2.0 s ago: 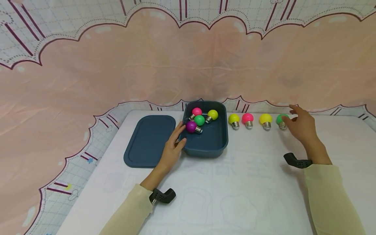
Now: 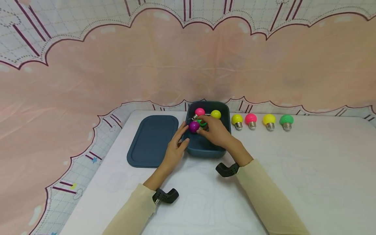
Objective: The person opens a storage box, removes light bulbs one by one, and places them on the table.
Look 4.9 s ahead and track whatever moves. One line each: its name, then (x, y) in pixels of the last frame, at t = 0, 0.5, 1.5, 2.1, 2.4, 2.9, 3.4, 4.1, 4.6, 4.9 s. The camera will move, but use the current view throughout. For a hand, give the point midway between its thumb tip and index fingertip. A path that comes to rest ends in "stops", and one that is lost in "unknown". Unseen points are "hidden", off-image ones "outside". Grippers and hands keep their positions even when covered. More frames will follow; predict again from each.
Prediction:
purple light bulb: (194, 127) (194, 127) (194, 134) (195, 131) (197, 127) (212, 121) (234, 123) (242, 136) (241, 138) (240, 139)
right hand: (193, 125) (192, 127) (189, 133) (190, 131) (193, 127) (208, 122) (229, 123) (239, 133) (237, 136) (236, 136)

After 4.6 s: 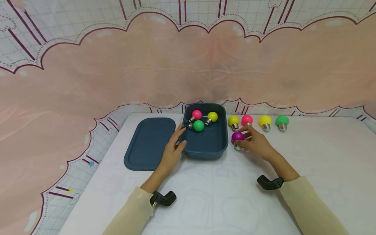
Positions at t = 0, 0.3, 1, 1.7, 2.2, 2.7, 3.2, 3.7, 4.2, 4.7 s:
right hand: (234, 137) (233, 137) (233, 137) (234, 136) (238, 130) (229, 124) (207, 124) (196, 124) (193, 124) (190, 128)

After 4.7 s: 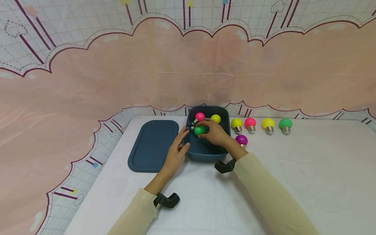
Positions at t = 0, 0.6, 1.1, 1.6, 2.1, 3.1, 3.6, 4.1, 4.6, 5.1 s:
green light bulb: (199, 131) (197, 133) (195, 136) (194, 139) (194, 140) (212, 128) (233, 127) (251, 129) (258, 136) (258, 140)
right hand: (193, 131) (194, 132) (192, 133) (190, 136) (189, 140) (206, 128) (226, 126) (243, 127) (251, 132) (250, 137)

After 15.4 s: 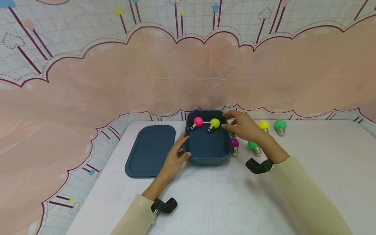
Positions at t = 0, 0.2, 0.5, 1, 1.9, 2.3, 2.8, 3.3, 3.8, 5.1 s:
yellow light bulb: (214, 124) (214, 124) (212, 123) (210, 122) (205, 125) (201, 128) (197, 133) (197, 134) (199, 123) (271, 130)
right hand: (219, 122) (213, 122) (207, 123) (204, 121) (198, 125) (198, 126) (196, 132) (195, 133) (198, 122) (269, 130)

